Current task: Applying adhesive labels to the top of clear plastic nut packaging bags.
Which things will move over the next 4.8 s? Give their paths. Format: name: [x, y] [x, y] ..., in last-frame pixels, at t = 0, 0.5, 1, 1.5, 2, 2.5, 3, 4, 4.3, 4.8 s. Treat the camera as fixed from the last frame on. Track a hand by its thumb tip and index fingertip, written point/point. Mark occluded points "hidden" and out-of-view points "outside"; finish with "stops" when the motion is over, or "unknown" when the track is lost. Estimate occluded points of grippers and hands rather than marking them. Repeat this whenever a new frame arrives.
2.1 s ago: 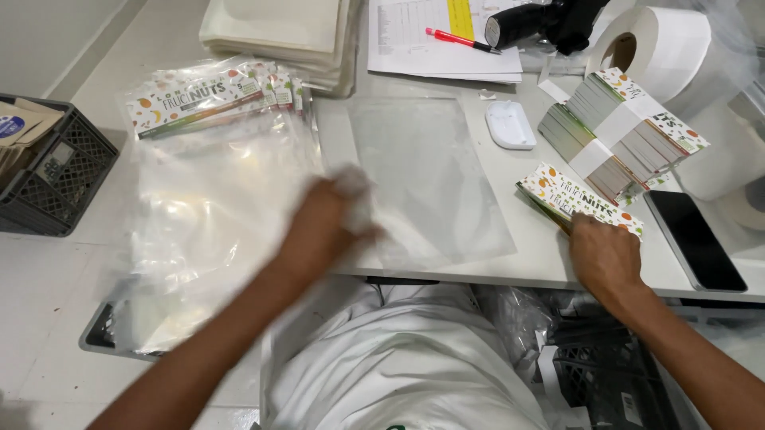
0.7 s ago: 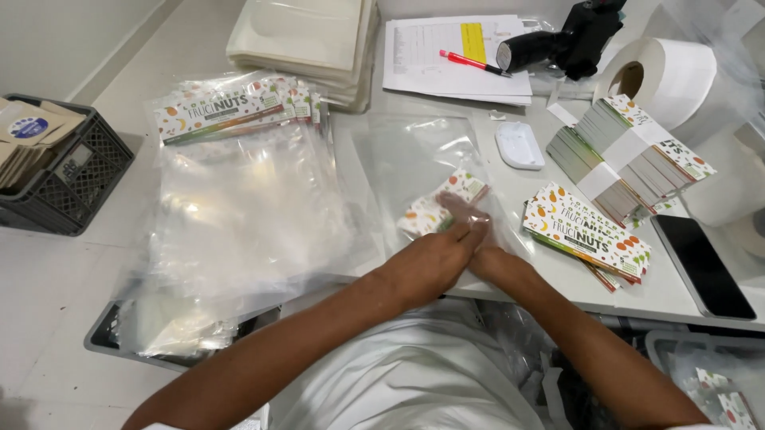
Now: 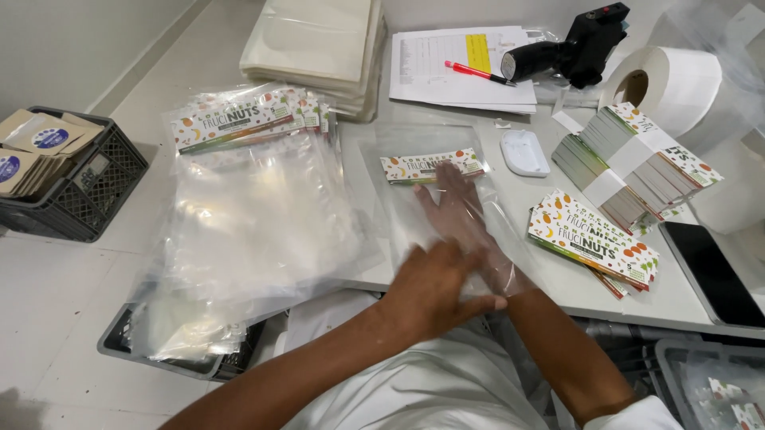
fruit-printed label card: [430, 166] [291, 101] [237, 121] [237, 121] [237, 121] [237, 121] [237, 121] hidden hidden hidden
clear plastic bag: [442, 217] [298, 191] [260, 205] [259, 201] [259, 201] [259, 201] [259, 201] hidden hidden hidden
fruit-printed label card: [591, 242] [591, 242] [593, 231] [583, 283] [482, 251] [426, 171] [428, 163] [250, 118] stops
clear plastic bag: hidden [447, 204] [447, 204] [442, 204] [433, 203] [439, 218] [444, 223] [275, 197] [264, 199] [264, 199]
left hand: [491, 294]/[475, 250] [305, 202]/[263, 143] [321, 203]/[287, 161] [445, 286]/[442, 285] [462, 270]/[478, 250] [481, 277]/[504, 253] [469, 258]/[430, 210] [261, 192]/[202, 141] [356, 117]/[344, 79] [406, 161]/[413, 132]
right hand: [412, 189]/[438, 165] [469, 292]/[454, 270] [602, 267]/[599, 258] [583, 302]/[567, 262] [486, 265]/[473, 271] [456, 211]/[463, 210] [409, 189]/[436, 165] [486, 161]/[515, 157] [431, 199]/[418, 154] [414, 172]/[398, 98]

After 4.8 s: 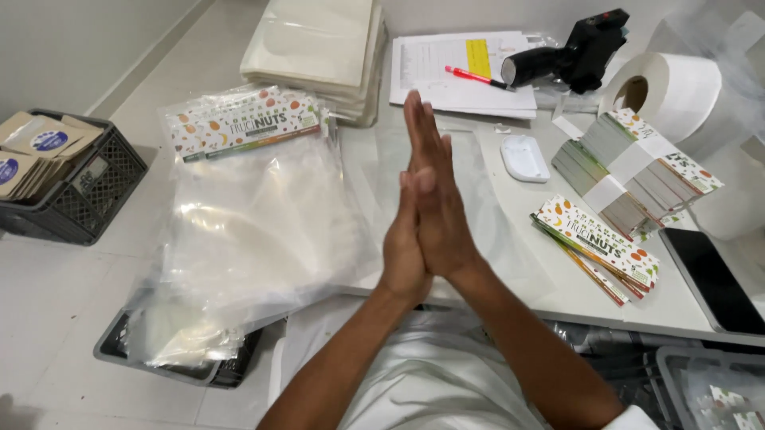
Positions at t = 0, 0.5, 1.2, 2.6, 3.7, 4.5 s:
fruit-printed label card: hidden hidden [600, 241] [481, 255] [427, 176] [256, 125]
clear plastic bag: [448, 209] [448, 209] [453, 216] [443, 212] [452, 227] [280, 212]
left hand: [409, 174]/[416, 145] [376, 175]/[413, 135] [460, 332]/[469, 316] [467, 273]/[477, 260] [472, 280]/[450, 229] [242, 195]/[200, 134]
right hand: [419, 188]/[402, 113] [390, 276]/[372, 173] [579, 266]/[596, 253] [488, 275]/[470, 270] [425, 210]/[445, 183] [568, 257]/[586, 252]

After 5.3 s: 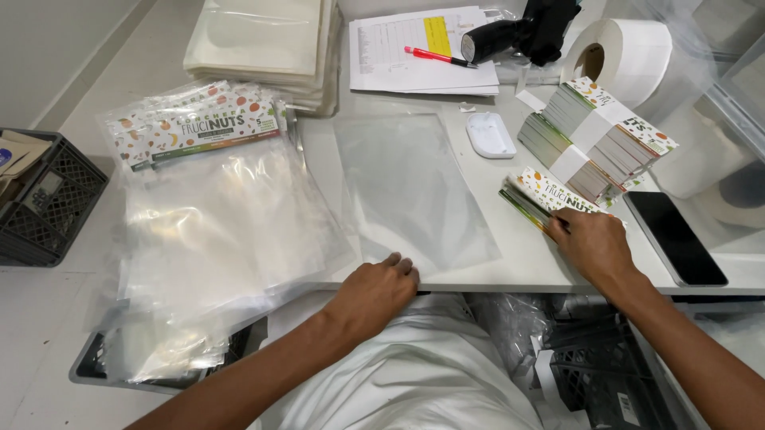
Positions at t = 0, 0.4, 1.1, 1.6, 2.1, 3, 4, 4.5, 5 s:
fruit-printed label card: [559, 203] [556, 225] [408, 175] [386, 154] [309, 117] [190, 121] [190, 121] [190, 121] hidden
clear plastic bag: [412, 193] [410, 196] [415, 199] [408, 207] [327, 200] [218, 207] [218, 207] [218, 207] hidden
fruit-printed label card: hidden hidden [544, 209] [544, 209] [544, 209] [531, 251] [396, 158] [391, 151] [236, 119]
clear plastic bag: hidden hidden hidden hidden [434, 192] [408, 194] [411, 207] [411, 209] [260, 204]
left hand: [375, 289]/[399, 281] [414, 268]/[403, 262] [446, 260]/[467, 235] [452, 283]/[461, 251] [317, 221]/[272, 159] [403, 273]/[400, 271] [448, 261]/[468, 240] [444, 268]/[410, 216] [247, 227]/[207, 158]
right hand: [557, 221]/[560, 226] [546, 238]/[537, 215] [429, 204]/[418, 176] [383, 190]/[394, 167] [376, 266]/[370, 232] [533, 249]/[526, 228] [403, 183]/[416, 173] [381, 181]/[405, 157] [431, 272]/[415, 257]

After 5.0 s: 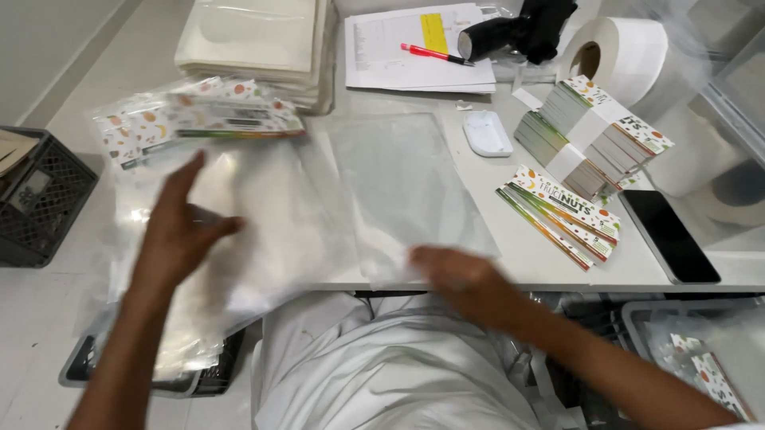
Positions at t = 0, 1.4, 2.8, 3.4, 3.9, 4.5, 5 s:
fruit-printed label card: [233, 116] [184, 114] [184, 114] hidden hidden hidden hidden
clear plastic bag: [257, 203] [229, 199] [229, 199] hidden hidden hidden hidden
fruit-printed label card: [567, 202] [449, 289] [324, 115] [198, 106] stops
clear plastic bag: [412, 191] [401, 190] [335, 203] [218, 195] stops
fruit-printed label card: hidden [556, 208] [556, 208] [543, 201] [560, 225] [415, 196] [387, 159]
clear plastic bag: hidden hidden [413, 191] [413, 191] [399, 192] [397, 195] [406, 204]
left hand: [244, 227]/[202, 156] [417, 248]/[425, 236] [335, 219]/[293, 154] [368, 257]/[358, 220] [421, 264]/[391, 259] [448, 247]/[456, 230] [457, 274]/[473, 248]
right hand: [431, 271]/[414, 256] [462, 296]/[436, 276] [360, 247]/[364, 204] [561, 229]/[560, 230] [547, 244]/[538, 214] [430, 206]/[418, 200] [399, 178]/[400, 163]

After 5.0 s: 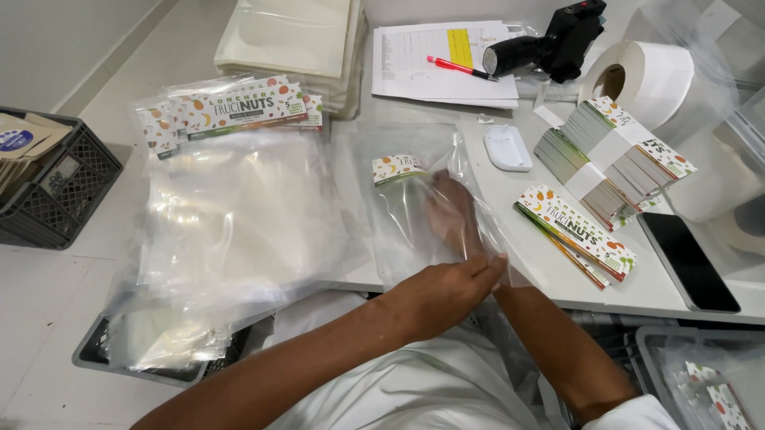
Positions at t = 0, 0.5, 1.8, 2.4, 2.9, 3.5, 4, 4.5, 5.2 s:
fruit-printed label card: [412, 168] [406, 165] [414, 159] [248, 123] [250, 119] [250, 119] [250, 119] [250, 119] hidden
clear plastic bag: [433, 213] [439, 210] [433, 224] [272, 205] [265, 201] [265, 201] [265, 201] [265, 201] hidden
fruit-printed label card: [577, 228] [577, 228] [577, 228] [575, 228] [563, 221] [474, 306] [425, 179] [418, 168] [256, 122]
clear plastic bag: hidden hidden hidden [435, 209] [431, 207] [425, 204] [439, 224] [436, 223] [274, 206]
left hand: [480, 284]/[498, 260] [479, 275]/[490, 259] [451, 242]/[410, 203] [239, 216]/[199, 159] [411, 303]/[416, 312] [448, 275]/[456, 262] [478, 285]/[497, 267] [493, 300]/[471, 247] [241, 223]/[207, 164]
right hand: [422, 187]/[424, 173] [411, 181]/[413, 162] [413, 185]/[435, 161] [544, 241]/[556, 218] [578, 244]/[580, 245] [480, 309]/[462, 286] [433, 205]/[429, 184] [407, 196]/[429, 172] [530, 250]/[525, 226]

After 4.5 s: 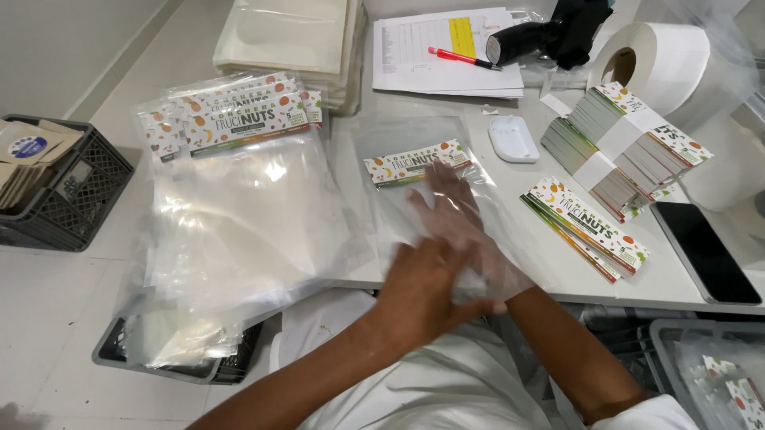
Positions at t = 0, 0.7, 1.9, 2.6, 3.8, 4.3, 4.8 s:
fruit-printed label card: [416, 162] [250, 122] [249, 124] [249, 124] hidden hidden hidden
clear plastic bag: [436, 217] [273, 205] [265, 206] [265, 206] hidden hidden hidden
fruit-printed label card: [588, 220] [588, 220] [495, 339] [418, 176] [246, 124] stops
clear plastic bag: hidden [430, 202] [425, 199] [433, 215] [275, 205] [268, 204] [268, 204]
fruit-printed label card: hidden hidden [580, 220] [580, 220] [580, 220] [566, 213] [549, 336]
left hand: [492, 295]/[469, 241] [240, 223]/[205, 165] [443, 275]/[424, 267] [477, 276]/[491, 256] [254, 222]/[205, 152] [423, 304]/[423, 269] [441, 274]/[418, 266]
right hand: [406, 191]/[428, 166] [532, 243]/[527, 219] [495, 346]/[472, 323] [433, 210]/[420, 191] [507, 252]/[507, 233] [582, 234]/[587, 242] [549, 311]/[518, 289]

